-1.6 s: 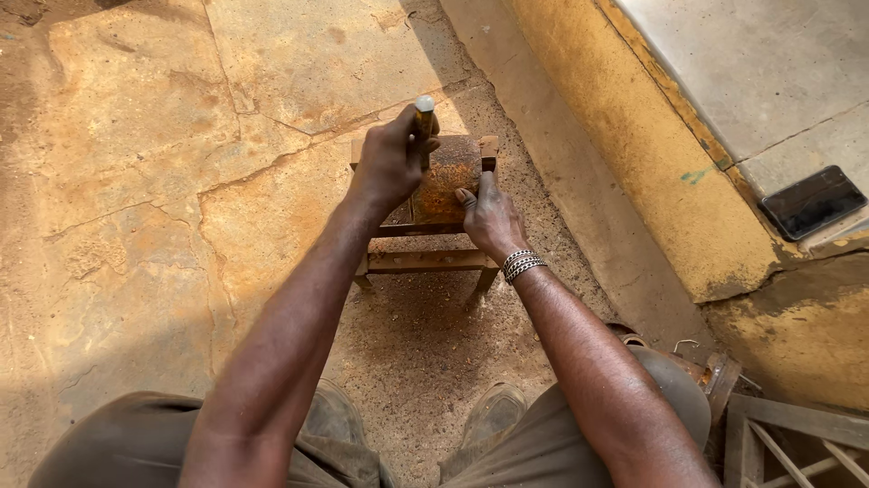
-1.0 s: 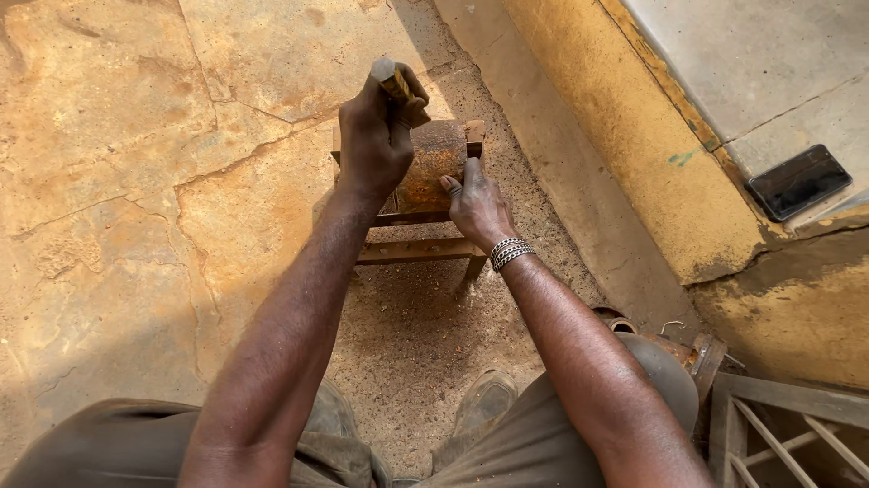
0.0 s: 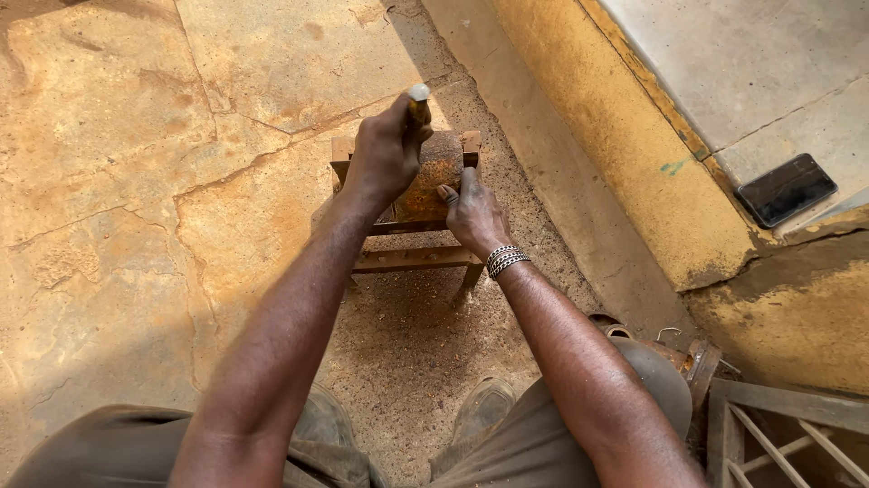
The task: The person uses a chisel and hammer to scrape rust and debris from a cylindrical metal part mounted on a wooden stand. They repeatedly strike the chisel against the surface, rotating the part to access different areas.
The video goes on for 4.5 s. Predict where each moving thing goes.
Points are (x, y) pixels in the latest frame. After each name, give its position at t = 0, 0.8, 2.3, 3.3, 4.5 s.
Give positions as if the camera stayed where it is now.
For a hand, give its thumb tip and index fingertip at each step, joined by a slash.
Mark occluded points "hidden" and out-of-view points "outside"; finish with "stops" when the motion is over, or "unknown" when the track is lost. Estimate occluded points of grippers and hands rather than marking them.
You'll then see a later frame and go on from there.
yellow metal chisel: (417, 114) (410, 109) (422, 133) (426, 127) (439, 106)
left hand: (434, 116)/(427, 111) (418, 121)/(415, 114) (441, 144)/(440, 137) (444, 128)/(446, 121) (466, 118)/(463, 105)
right hand: (462, 198)/(466, 181) (462, 202)/(465, 190) (441, 196)/(460, 190) (446, 198)/(459, 185) (453, 203)/(461, 186)

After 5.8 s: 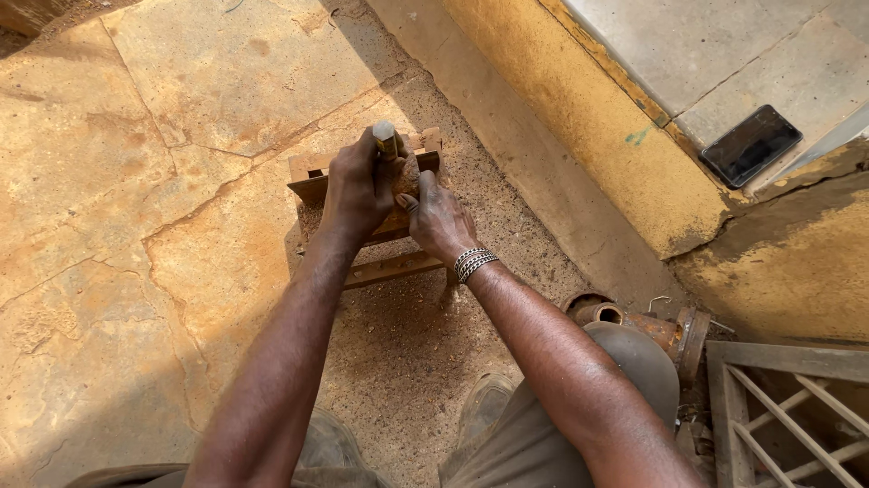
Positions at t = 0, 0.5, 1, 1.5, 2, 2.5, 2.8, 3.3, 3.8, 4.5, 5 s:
yellow metal chisel: (390, 146) (381, 148) (375, 149) (370, 147) (372, 153) (369, 147) (375, 136) (355, 178) (390, 161) (428, 160) (449, 161)
rusty metal cylinder: (395, 190) (393, 195) (393, 192) (400, 186) (399, 187) (400, 187) (398, 187) (394, 191) (359, 213) (389, 203) (406, 200)
left hand: (400, 152)/(396, 141) (387, 144)/(387, 135) (380, 152)/(383, 141) (376, 153)/(381, 139) (372, 160)/(374, 144) (369, 152)/(371, 135) (377, 147)/(380, 138) (367, 177)/(370, 163) (348, 168)/(331, 133) (369, 285)/(374, 230) (377, 261)/(393, 214)
right hand: (424, 206)/(426, 187) (423, 210)/(426, 190) (430, 211)/(427, 191) (429, 204)/(435, 191) (440, 214)/(436, 190) (432, 206)/(434, 191) (439, 212)/(437, 189) (424, 206)/(435, 168) (376, 159)/(389, 145) (408, 163)/(424, 152) (440, 155)/(456, 148)

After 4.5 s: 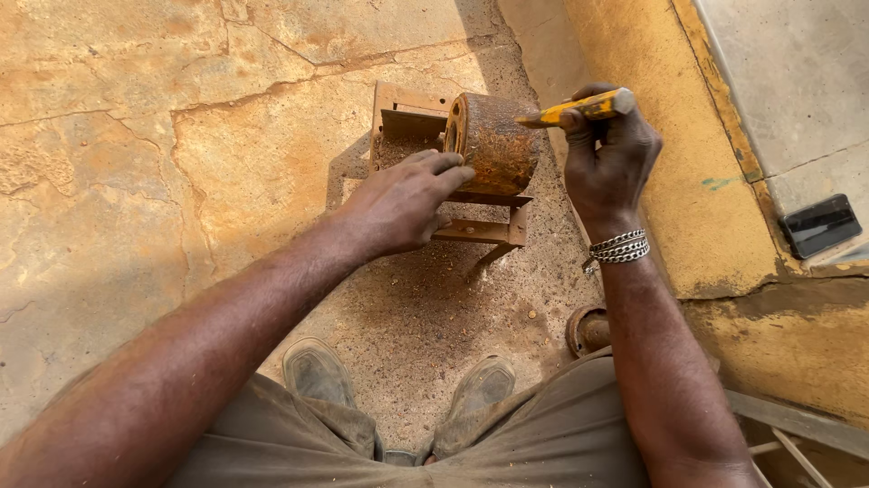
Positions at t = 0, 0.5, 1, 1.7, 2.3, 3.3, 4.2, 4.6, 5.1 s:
yellow metal chisel: (576, 113) (579, 122) (571, 123) (588, 106) (570, 122) (560, 97) (517, 123) (541, 104) (520, 117)
left hand: (447, 219)/(471, 165) (442, 199)/(474, 158) (439, 202)/(473, 155) (443, 216)/(473, 156) (442, 215)/(478, 159) (452, 225)/(482, 154) (446, 218)/(485, 159) (451, 222)/(483, 158) (453, 222)/(483, 158)
right hand: (557, 108)/(571, 103) (575, 113)/(589, 111) (568, 111)/(581, 112) (573, 100)/(582, 91) (566, 112)/(574, 107) (550, 98)/(558, 86) (509, 120)/(520, 109) (522, 111)/(535, 98) (496, 122)/(515, 109)

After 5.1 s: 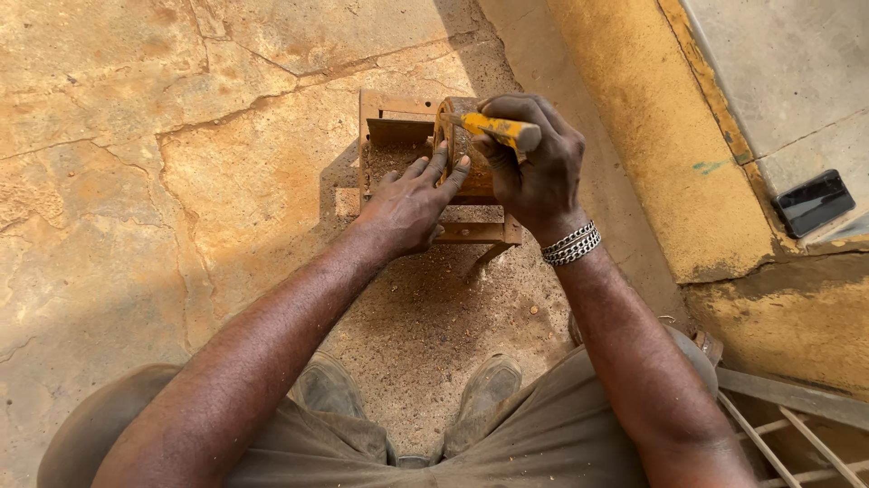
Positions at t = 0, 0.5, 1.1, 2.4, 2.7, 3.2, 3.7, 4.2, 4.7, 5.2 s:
yellow metal chisel: (493, 127) (507, 113) (482, 131) (515, 104) (507, 110) (520, 128) (521, 125) (527, 128) (515, 131) (540, 123)
left hand: (437, 230)/(462, 166) (429, 214)/(465, 169) (434, 213)/(464, 172) (438, 196)/(462, 165) (437, 193)/(465, 164) (439, 195)/(467, 164) (431, 203)/(466, 166) (424, 212)/(464, 165) (431, 225)/(460, 166) (425, 221)/(460, 166)
right hand: (470, 134)/(488, 120) (486, 111)/(497, 102) (473, 130)/(483, 119) (497, 105)/(508, 93) (493, 105)/(499, 91) (515, 131)/(514, 113) (509, 130)/(520, 118) (519, 136)/(528, 121) (510, 137)/(517, 121) (523, 114)/(530, 106)

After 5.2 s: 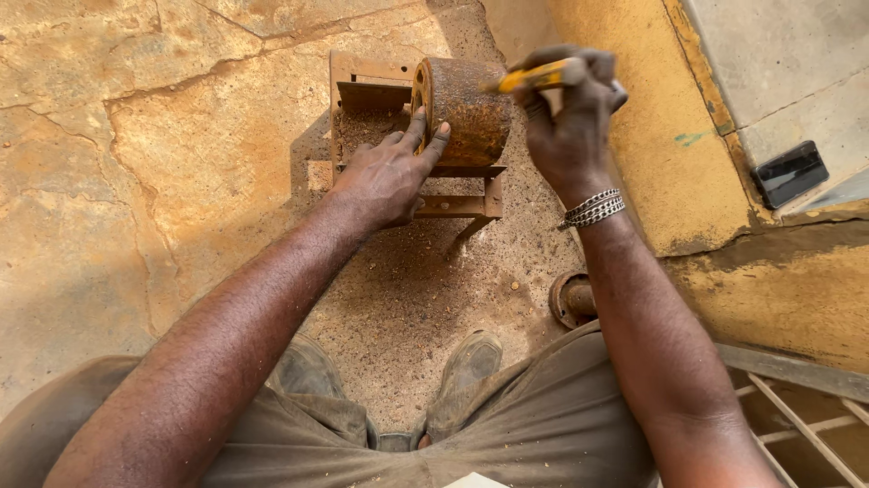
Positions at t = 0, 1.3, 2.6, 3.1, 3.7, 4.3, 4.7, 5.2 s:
yellow metal chisel: (535, 79) (557, 76) (566, 85) (568, 75) (537, 104) (553, 103) (534, 102) (557, 92)
right hand: (516, 68)/(524, 59) (532, 69)/(543, 64) (544, 74)/(552, 71) (541, 73)/(547, 69) (535, 96)/(541, 85) (532, 96)/(541, 94) (522, 95)/(530, 89) (534, 88)/(553, 91)

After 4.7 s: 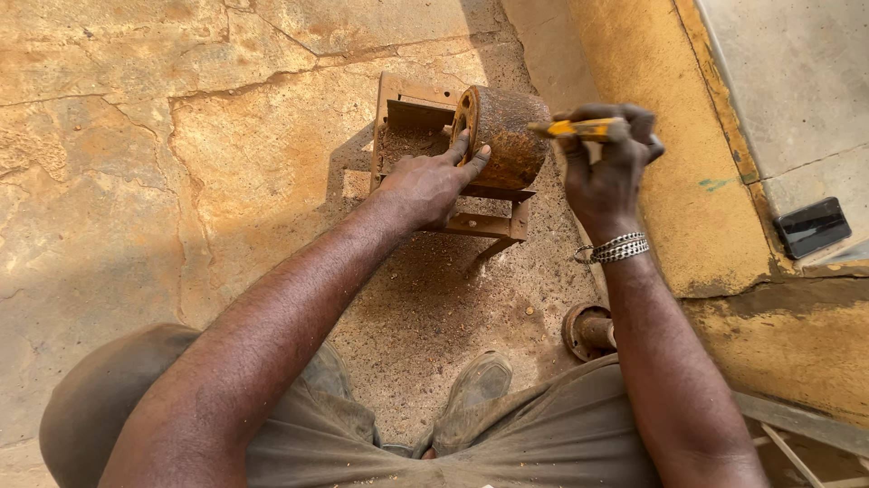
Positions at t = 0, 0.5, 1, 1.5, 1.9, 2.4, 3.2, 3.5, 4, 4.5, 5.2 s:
yellow metal chisel: (577, 129) (601, 121) (583, 138) (696, 80) (710, 61) (698, 82) (555, 57) (537, 57) (532, 63) (540, 74) (558, 60)
rusty metal cylinder: (501, 138) (501, 136) (509, 141) (524, 129) (465, 118) (475, 129) (487, 126) (487, 122) (483, 121) (488, 121) (495, 122)
left hand: (438, 196)/(488, 152) (438, 203)/(486, 153) (452, 215)/(488, 154) (486, 126)/(427, 79) (445, 97)/(400, 80) (441, 95)/(422, 78) (449, 215)/(455, 137) (449, 184)/(463, 140) (449, 181)/(467, 140) (447, 191)/(464, 141) (446, 197)/(465, 141)
right hand: (566, 121)/(574, 116) (579, 116)/(597, 119) (566, 133)/(578, 135) (702, 61)/(671, 73) (717, 51)/(704, 42) (705, 64)/(679, 62) (532, 65)/(541, 49) (516, 53)/(539, 40) (515, 54)/(531, 48) (521, 66)/(534, 57) (535, 59)/(550, 48)

